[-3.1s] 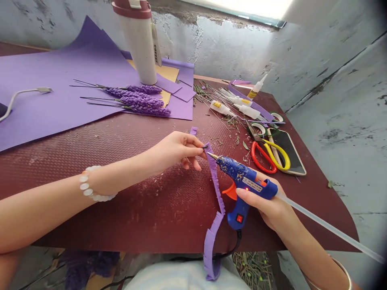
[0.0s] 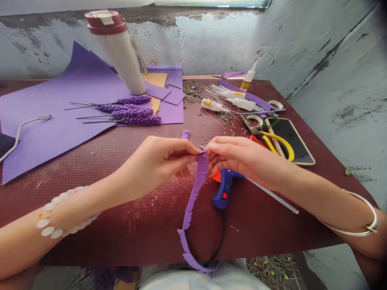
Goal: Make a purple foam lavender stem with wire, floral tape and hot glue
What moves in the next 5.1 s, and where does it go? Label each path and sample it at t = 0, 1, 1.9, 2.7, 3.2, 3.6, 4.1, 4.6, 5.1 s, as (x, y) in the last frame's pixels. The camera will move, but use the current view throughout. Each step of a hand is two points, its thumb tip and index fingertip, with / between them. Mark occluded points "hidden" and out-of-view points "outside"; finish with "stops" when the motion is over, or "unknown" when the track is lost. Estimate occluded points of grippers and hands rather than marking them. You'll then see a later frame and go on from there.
fringed purple foam strip on a wire stem: (189, 213) (197, 214) (199, 211) (196, 214) (193, 214) (191, 214) (189, 216) (185, 219) (186, 217)
left hand: (195, 161)/(202, 160) (192, 156)/(199, 155) (187, 161)/(204, 152) (195, 158)/(199, 153) (199, 161)/(200, 165) (196, 159)/(200, 164) (201, 163)/(199, 166) (199, 163)/(197, 167) (197, 170)/(201, 173)
right hand: (207, 149)/(205, 158) (205, 161)/(199, 158) (207, 155)/(206, 161) (204, 158)/(203, 162) (204, 157)/(200, 163) (206, 158)/(202, 161) (205, 161)/(203, 166) (204, 164)/(203, 165) (204, 159)/(205, 162)

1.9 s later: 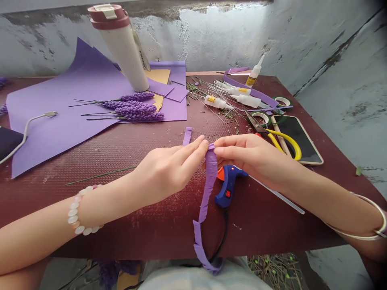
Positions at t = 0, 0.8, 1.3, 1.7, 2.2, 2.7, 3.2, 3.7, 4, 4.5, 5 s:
fringed purple foam strip on a wire stem: (203, 209) (200, 212) (196, 212) (195, 211) (193, 213) (189, 217) (190, 215) (186, 218) stops
left hand: (191, 158)/(209, 149) (199, 156)/(203, 150) (203, 158)/(204, 163) (200, 157)/(204, 162) (205, 160)/(203, 163) (204, 161)/(201, 165) (201, 168)/(205, 171) (200, 174)/(202, 184) (201, 176)/(196, 185) (205, 165)/(203, 182) (207, 164)/(204, 180)
right hand: (212, 153)/(211, 158) (208, 156)/(207, 159) (208, 154)/(204, 160) (210, 156)/(206, 159) (210, 159)/(207, 163) (208, 162)/(208, 162) (209, 156)/(209, 159) (209, 162)/(208, 166) (211, 169)/(204, 170) (216, 176)/(202, 173) (213, 172)/(218, 172)

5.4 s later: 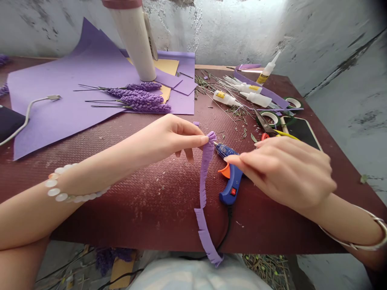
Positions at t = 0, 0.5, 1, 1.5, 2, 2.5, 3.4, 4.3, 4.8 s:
fringed purple foam strip on a wire stem: (203, 201) (194, 209) (202, 208) (200, 209) (208, 196) (210, 199) (205, 210) (209, 207) (209, 208)
left hand: (211, 142)/(207, 155) (213, 160)/(205, 172) (218, 151)/(212, 169) (220, 159)/(218, 169) (214, 140)/(211, 145) (214, 149)/(212, 152) (219, 164)/(215, 167) (225, 150)/(218, 165) (225, 148)/(218, 167)
right hand: (234, 161)/(239, 166) (216, 159)/(209, 158) (223, 150)/(218, 152) (232, 174)/(215, 170) (238, 149)/(237, 144) (245, 161)/(251, 164) (221, 162)/(214, 155) (226, 150)/(222, 150) (229, 155)/(225, 158)

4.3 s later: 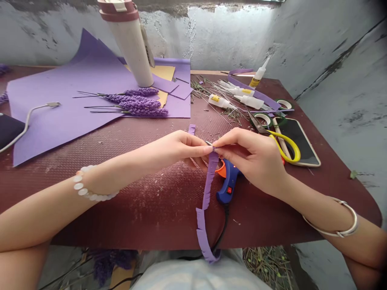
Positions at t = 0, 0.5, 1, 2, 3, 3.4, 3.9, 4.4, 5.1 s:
fringed purple foam strip on a wire stem: (205, 205) (205, 206) (205, 207) (201, 205) (209, 194) (206, 190) (202, 184) (195, 193) (191, 209)
left hand: (219, 151)/(213, 165) (218, 149)/(213, 167) (219, 160)/(211, 174) (209, 158)/(210, 160) (212, 140)/(214, 144) (204, 127)/(208, 130) (197, 124)/(198, 129) (199, 130)/(198, 134) (206, 155)/(204, 156)
right hand: (220, 151)/(215, 151) (223, 155)/(218, 158) (229, 168)/(213, 170) (215, 163)/(212, 157) (225, 148)/(221, 150) (207, 195)/(196, 186) (207, 177)/(210, 183) (225, 148)/(222, 154) (211, 149)/(211, 152)

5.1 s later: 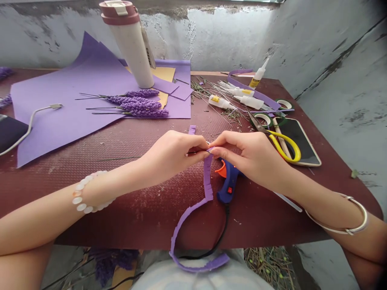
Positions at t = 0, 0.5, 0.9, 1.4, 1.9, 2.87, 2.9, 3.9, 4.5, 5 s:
left hand: (207, 155)/(205, 156) (211, 150)/(214, 161) (213, 153)/(212, 162) (208, 156)/(208, 155) (205, 154)/(208, 155) (211, 158)/(213, 160) (211, 157)/(213, 160) (206, 150)/(207, 150) (211, 158)/(210, 162) (210, 158)/(208, 162)
right hand: (212, 150)/(211, 152) (215, 149)/(212, 154) (220, 163)/(207, 161) (214, 157)/(206, 150) (219, 150)/(213, 152) (221, 154)/(210, 153) (221, 156)/(210, 154) (218, 147)/(209, 147) (222, 155)/(208, 156) (220, 158)/(210, 164)

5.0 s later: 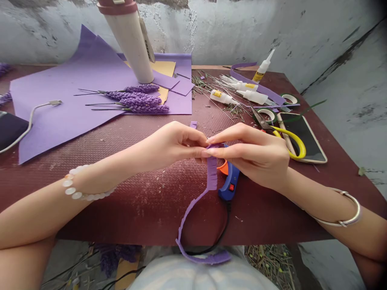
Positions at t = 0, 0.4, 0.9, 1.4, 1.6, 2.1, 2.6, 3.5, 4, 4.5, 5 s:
fringed purple foam strip on a wire stem: (192, 205) (191, 204) (195, 202) (192, 202) (191, 202) (191, 203) (191, 200) (193, 199) (195, 199) (198, 200) (198, 199)
left hand: (212, 154)/(209, 159) (208, 151)/(207, 153) (206, 149)/(208, 151) (209, 154)/(214, 155) (208, 156)/(215, 158) (213, 150)/(216, 160) (210, 148)/(207, 153) (207, 149)/(208, 151) (211, 152)/(214, 153) (213, 152)/(218, 156) (208, 150)/(210, 151)
right hand: (222, 154)/(211, 161) (213, 151)/(205, 143) (217, 145)/(212, 145) (222, 147)/(214, 150) (223, 147)/(214, 152) (223, 157)/(219, 162) (215, 153)/(207, 142) (216, 147)/(210, 145) (216, 144)/(212, 141) (219, 147)/(210, 147) (219, 153)/(216, 141)

